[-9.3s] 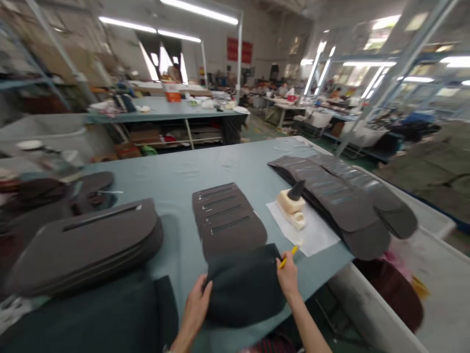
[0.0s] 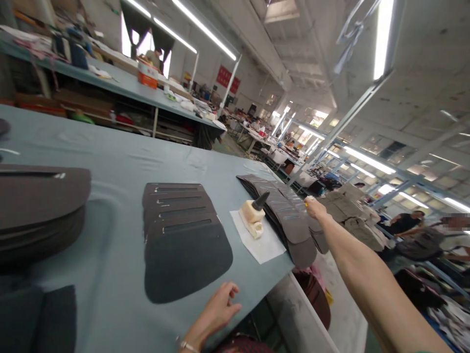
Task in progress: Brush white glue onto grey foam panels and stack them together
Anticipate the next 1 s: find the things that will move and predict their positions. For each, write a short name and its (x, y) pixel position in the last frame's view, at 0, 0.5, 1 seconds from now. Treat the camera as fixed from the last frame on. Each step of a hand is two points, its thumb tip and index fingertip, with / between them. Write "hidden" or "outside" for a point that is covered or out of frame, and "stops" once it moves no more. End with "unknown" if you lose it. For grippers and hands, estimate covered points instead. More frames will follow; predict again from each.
left hand: (237, 307)/(238, 295) (222, 315)/(225, 305) (217, 321)/(220, 313)

